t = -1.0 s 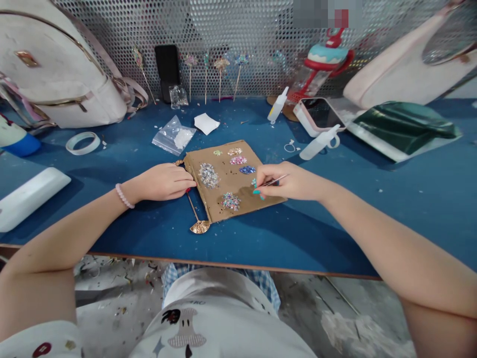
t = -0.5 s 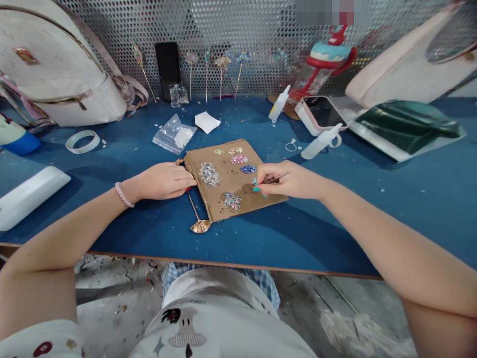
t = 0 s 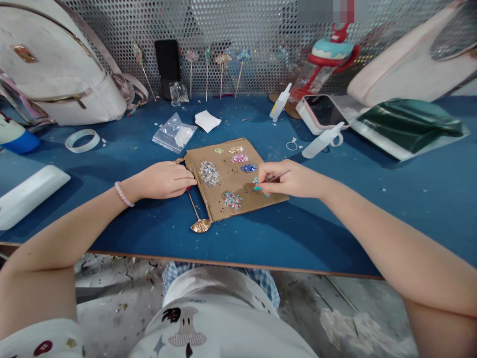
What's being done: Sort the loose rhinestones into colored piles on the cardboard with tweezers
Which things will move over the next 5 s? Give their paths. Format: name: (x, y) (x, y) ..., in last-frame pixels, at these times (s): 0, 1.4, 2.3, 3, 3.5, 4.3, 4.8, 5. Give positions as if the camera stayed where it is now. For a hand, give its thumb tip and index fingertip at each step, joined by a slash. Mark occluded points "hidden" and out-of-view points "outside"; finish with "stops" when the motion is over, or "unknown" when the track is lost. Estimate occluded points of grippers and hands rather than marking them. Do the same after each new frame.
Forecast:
metal tweezers: (271, 180) (259, 178) (253, 183) (261, 172) (268, 160) (251, 182) stops
right hand: (256, 189)/(265, 190) (242, 182)/(251, 184) (235, 188)/(246, 193) (245, 178)/(253, 182) (259, 160)/(265, 166) (236, 187)/(244, 191) stops

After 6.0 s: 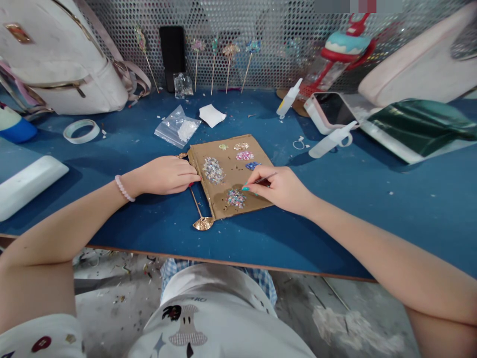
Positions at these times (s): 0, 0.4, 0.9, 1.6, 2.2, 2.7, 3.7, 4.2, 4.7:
metal tweezers: (258, 181) (258, 181) (274, 165) (275, 157) (263, 188) (262, 186) (268, 177) (272, 163) (273, 156)
right hand: (241, 186)/(250, 191) (241, 185)/(251, 191) (256, 168)/(264, 173) (263, 158)/(272, 164) (247, 194)/(257, 198) (246, 192)/(255, 197) (248, 185)/(260, 189) (254, 162)/(267, 171) (261, 156)/(272, 162)

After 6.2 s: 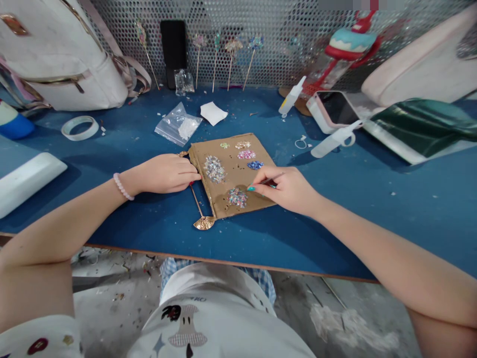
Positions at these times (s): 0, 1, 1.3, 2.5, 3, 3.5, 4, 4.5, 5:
metal tweezers: (262, 183) (282, 152) (277, 157) (268, 187) (265, 188) (269, 184) (277, 157) (277, 160) (258, 193)
right hand: (248, 185)/(256, 191) (265, 151)/(278, 160) (261, 158)/(276, 165) (250, 195)/(260, 198) (250, 195)/(261, 198) (251, 190)/(260, 194) (264, 157)/(272, 163) (261, 163)/(268, 169) (242, 195)/(251, 203)

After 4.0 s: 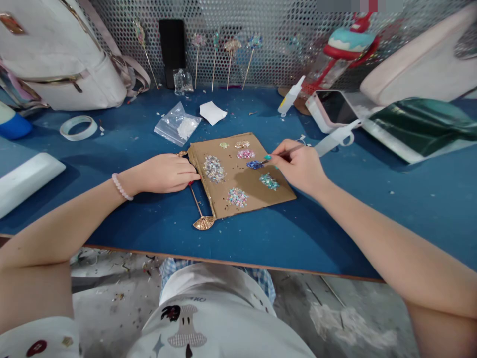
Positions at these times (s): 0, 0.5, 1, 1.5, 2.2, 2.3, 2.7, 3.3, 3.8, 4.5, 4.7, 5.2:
metal tweezers: (277, 156) (277, 160) (258, 193) (261, 191) (261, 186) stops
right hand: (264, 156)/(272, 163) (260, 163)/(268, 169) (241, 195)/(251, 203) (246, 193)/(256, 200) (246, 188)/(257, 195) (246, 188)/(258, 195) (247, 188)/(259, 196) (247, 189)/(260, 197) (247, 189)/(259, 197) (250, 187)/(261, 195) (248, 189)/(260, 197) (246, 188)/(259, 196)

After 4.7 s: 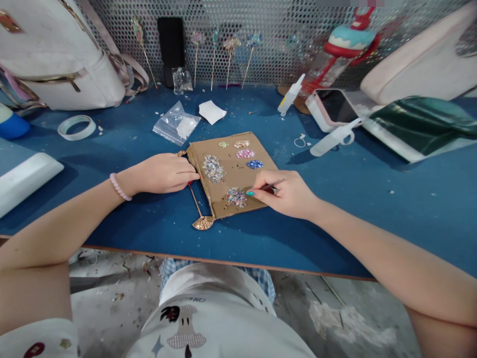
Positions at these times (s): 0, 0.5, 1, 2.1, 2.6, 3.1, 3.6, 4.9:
metal tweezers: (262, 187) (262, 186) (270, 175) (283, 152) (282, 158) (263, 185) (265, 184) (270, 176)
right hand: (247, 189)/(260, 197) (245, 188)/(258, 196) (248, 179)/(262, 187) (264, 151)/(277, 159) (260, 159)/(272, 168) (248, 187)/(260, 193) (248, 186)/(261, 193) (250, 180)/(261, 186)

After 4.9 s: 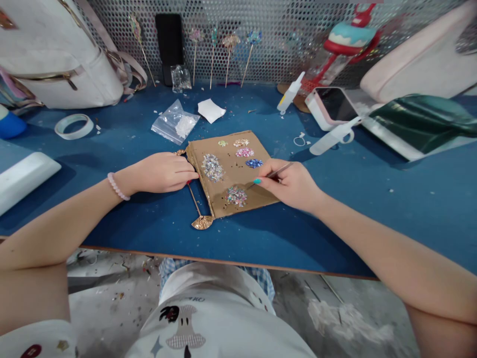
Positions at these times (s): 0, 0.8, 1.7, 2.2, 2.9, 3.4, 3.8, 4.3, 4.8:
metal tweezers: (270, 175) (283, 150) (263, 180) (264, 180) (264, 184) stops
right hand: (249, 180)/(261, 185) (263, 150)/(276, 159) (247, 183)/(258, 190) (249, 183)/(258, 190) (246, 186)/(258, 194) stops

